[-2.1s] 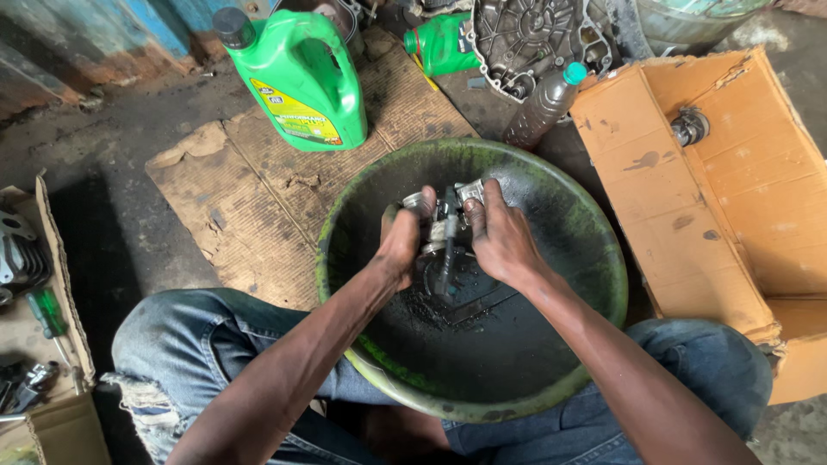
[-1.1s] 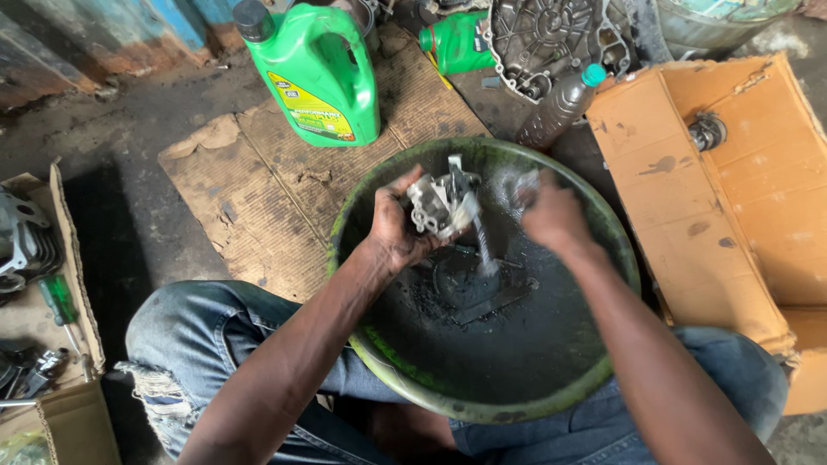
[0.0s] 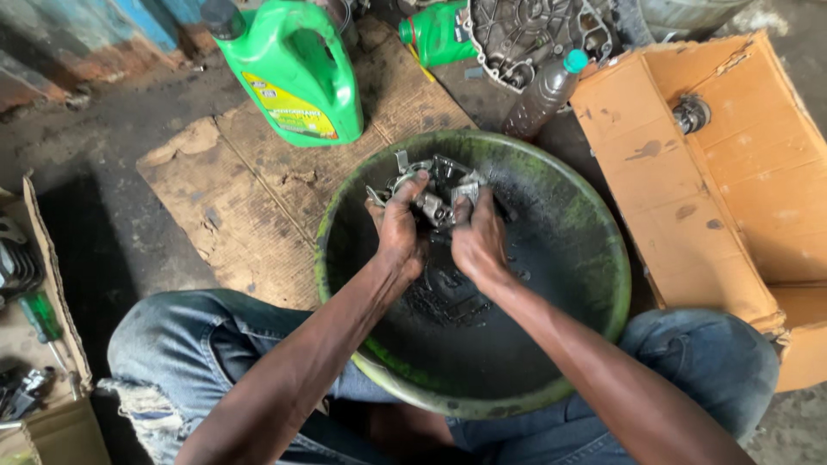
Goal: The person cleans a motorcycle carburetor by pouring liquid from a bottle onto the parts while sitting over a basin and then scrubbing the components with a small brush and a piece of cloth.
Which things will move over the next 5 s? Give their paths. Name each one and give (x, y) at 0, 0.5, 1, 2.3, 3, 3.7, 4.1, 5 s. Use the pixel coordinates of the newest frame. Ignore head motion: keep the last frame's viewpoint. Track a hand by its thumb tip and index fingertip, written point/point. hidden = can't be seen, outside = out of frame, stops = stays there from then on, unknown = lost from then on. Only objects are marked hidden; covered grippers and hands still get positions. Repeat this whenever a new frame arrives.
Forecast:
small grey cloth piece: (467, 191) (470, 179) (450, 211) (444, 206) (452, 204) (462, 200) (476, 211) (451, 206)
left hand: (424, 175)/(408, 178) (423, 164)/(409, 176) (410, 160)/(438, 175) (387, 169)/(415, 174) (394, 170)/(422, 175) (407, 167)/(428, 178) (401, 167)/(425, 171) (404, 176)/(425, 179)
right hand: (464, 202)/(475, 189) (472, 187)/(476, 182) (469, 225)/(447, 200) (444, 214)/(459, 215) (454, 216)/(460, 219) (464, 210)/(474, 206) (485, 223)/(491, 218) (463, 213)/(472, 207)

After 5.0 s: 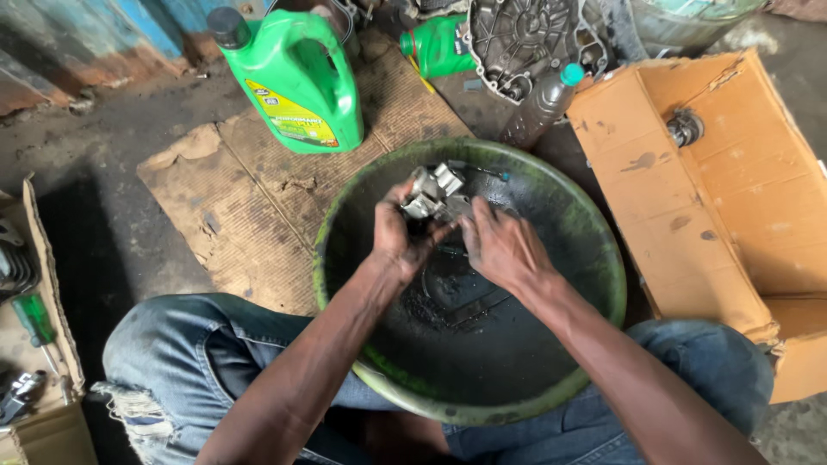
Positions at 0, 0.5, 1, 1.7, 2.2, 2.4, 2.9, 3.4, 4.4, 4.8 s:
metal carburetor with hose: (430, 194) (434, 196) (422, 192) (431, 202) (432, 210) (436, 213) (439, 219) (446, 215) (403, 191) (430, 222)
small grey cloth piece: (456, 208) (451, 204) (459, 212) (461, 213) (455, 199) (455, 189) (475, 190) (482, 182) (473, 240) (440, 210)
left hand: (409, 177)/(430, 180) (411, 180)/(430, 180) (399, 174)/(421, 176) (411, 169)/(435, 185) (423, 181)/(441, 188) (429, 190)/(447, 197) (442, 202)/(442, 202) (449, 208)/(406, 183) (375, 167)/(391, 164) (413, 194)/(424, 196)
right hand: (468, 215)/(477, 209) (465, 213)/(475, 209) (469, 222)/(477, 209) (473, 224)/(482, 211) (461, 220)/(471, 203) (463, 207)/(472, 198) (471, 204)/(480, 196) (486, 188)/(497, 176) (492, 247)/(478, 217) (454, 223)/(443, 191)

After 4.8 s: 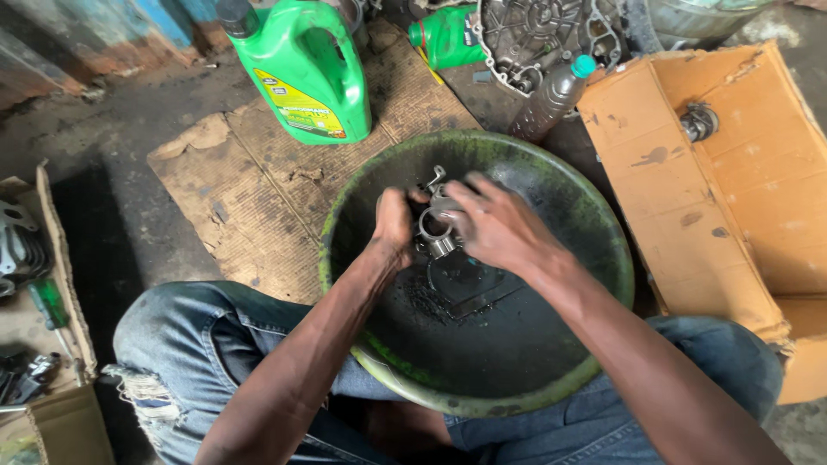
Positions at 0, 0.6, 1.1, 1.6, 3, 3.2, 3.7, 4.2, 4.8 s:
metal carburetor with hose: (437, 217) (430, 202) (442, 215) (421, 205) (438, 194) (447, 211) (440, 212) (439, 208) (411, 190)
small grey cloth piece: (447, 205) (482, 222) (463, 223) (491, 205) (467, 223) (488, 236) (488, 214) (460, 196) (493, 205)
left hand: (419, 189)/(430, 191) (410, 190)/(411, 188) (422, 197)/(424, 192) (396, 194)/(417, 167) (429, 191)/(420, 177) (425, 181)/(422, 182) (417, 172)/(434, 184) (419, 159)/(456, 179) (381, 157)/(417, 161)
right hand: (461, 218)/(450, 186) (495, 236)/(489, 206) (475, 261)/(439, 239) (505, 216)/(493, 192) (469, 215)/(465, 224) (479, 253)/(466, 230) (498, 219)/(496, 206) (490, 200)/(473, 185) (512, 220)/(507, 171)

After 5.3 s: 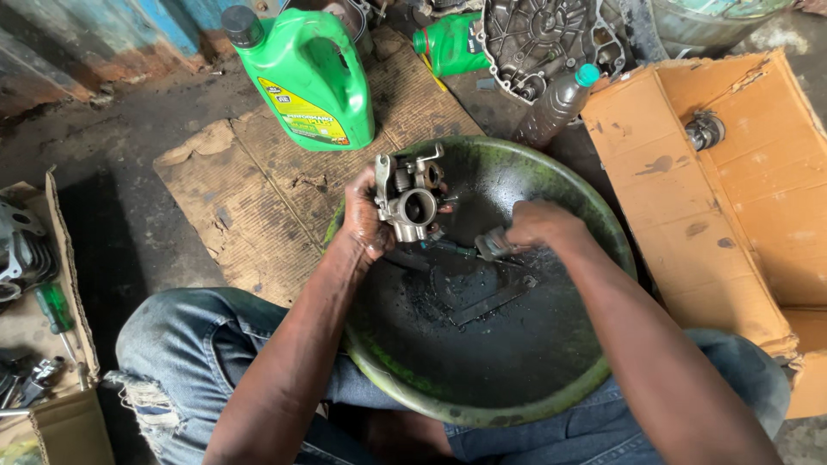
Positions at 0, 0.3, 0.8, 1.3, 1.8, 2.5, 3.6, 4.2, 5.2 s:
metal carburetor with hose: (410, 198) (402, 185) (433, 210) (438, 231) (430, 231) (429, 229) (432, 224) (433, 226) (431, 210)
left hand: (382, 160)/(433, 168) (372, 148)/(418, 156) (403, 172)/(445, 182) (427, 189)/(453, 209) (424, 183)/(446, 211) (433, 184)/(447, 206) (420, 188)/(445, 203) (421, 190)/(446, 207) (415, 205)/(424, 172)
right hand: (499, 244)/(524, 241) (454, 214)/(457, 207) (451, 162)/(483, 147) (468, 238)/(439, 204) (463, 244)/(439, 208) (462, 244)/(456, 222) (452, 263)/(450, 246) (448, 268)/(446, 240) (447, 270)/(435, 231)

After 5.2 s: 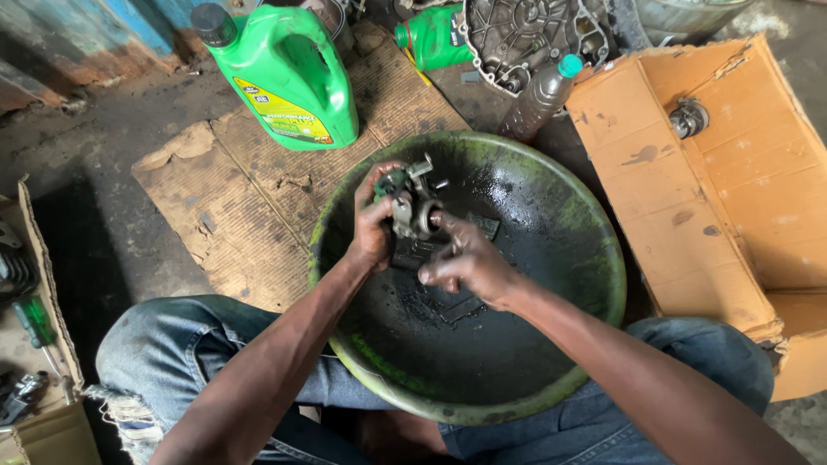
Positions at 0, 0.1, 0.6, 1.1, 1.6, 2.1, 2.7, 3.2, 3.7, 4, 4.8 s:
metal carburetor with hose: (412, 207) (414, 206) (409, 211) (417, 217) (384, 193) (388, 206) (414, 250) (434, 268) (392, 206) (406, 208) (410, 226)
small dark green brush: hidden hidden hidden hidden (450, 250) (474, 205) (455, 193) (466, 213) (468, 281) (465, 288) hidden
left hand: (395, 202)/(404, 168) (397, 201)/(406, 169) (398, 202)/(405, 168) (407, 173)/(426, 182) (355, 148)/(376, 152) (369, 156)/(395, 170) (422, 203)/(435, 209) (435, 213)/(430, 227) (363, 160)/(395, 162) (387, 160)/(396, 170) (396, 194)/(422, 203)
right hand: (429, 267)/(418, 227) (428, 277)/(435, 211) (430, 248)/(425, 234) (452, 247)/(432, 239) (495, 240)/(470, 226) (492, 216)/(480, 197) (501, 219)/(488, 210) (515, 229)/(497, 213) (510, 260)/(498, 265) (469, 213)/(474, 206) (413, 247)/(406, 227)

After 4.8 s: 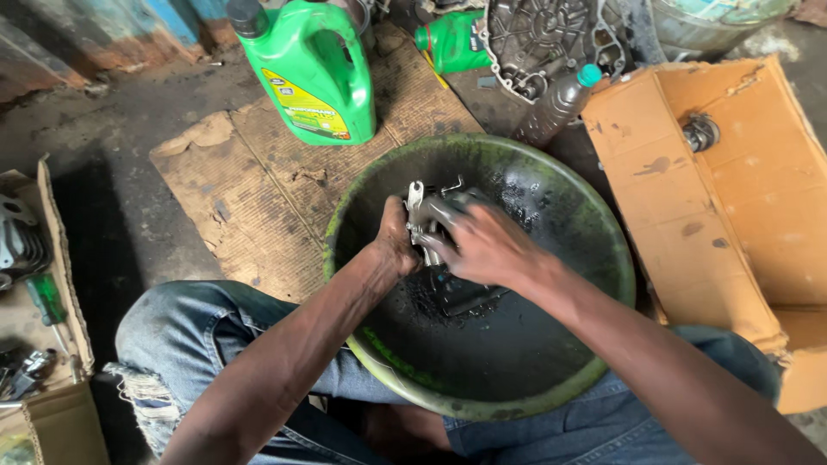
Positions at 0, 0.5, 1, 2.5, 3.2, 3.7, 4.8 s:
metal carburetor with hose: (425, 225) (424, 223) (428, 220) (428, 224) (436, 226) (436, 225) (433, 242)
left hand: (410, 193)/(436, 203) (412, 190)/(430, 198) (414, 188)/(427, 195) (422, 169)/(427, 190) (425, 174)/(440, 179) (423, 172)/(438, 190) (436, 190)/(452, 197)
right hand: (430, 244)/(424, 225) (440, 258)/(435, 234) (440, 244)/(435, 234) (441, 256)/(451, 245) (455, 221)/(466, 218) (465, 225)/(465, 216) (464, 234)/(474, 227)

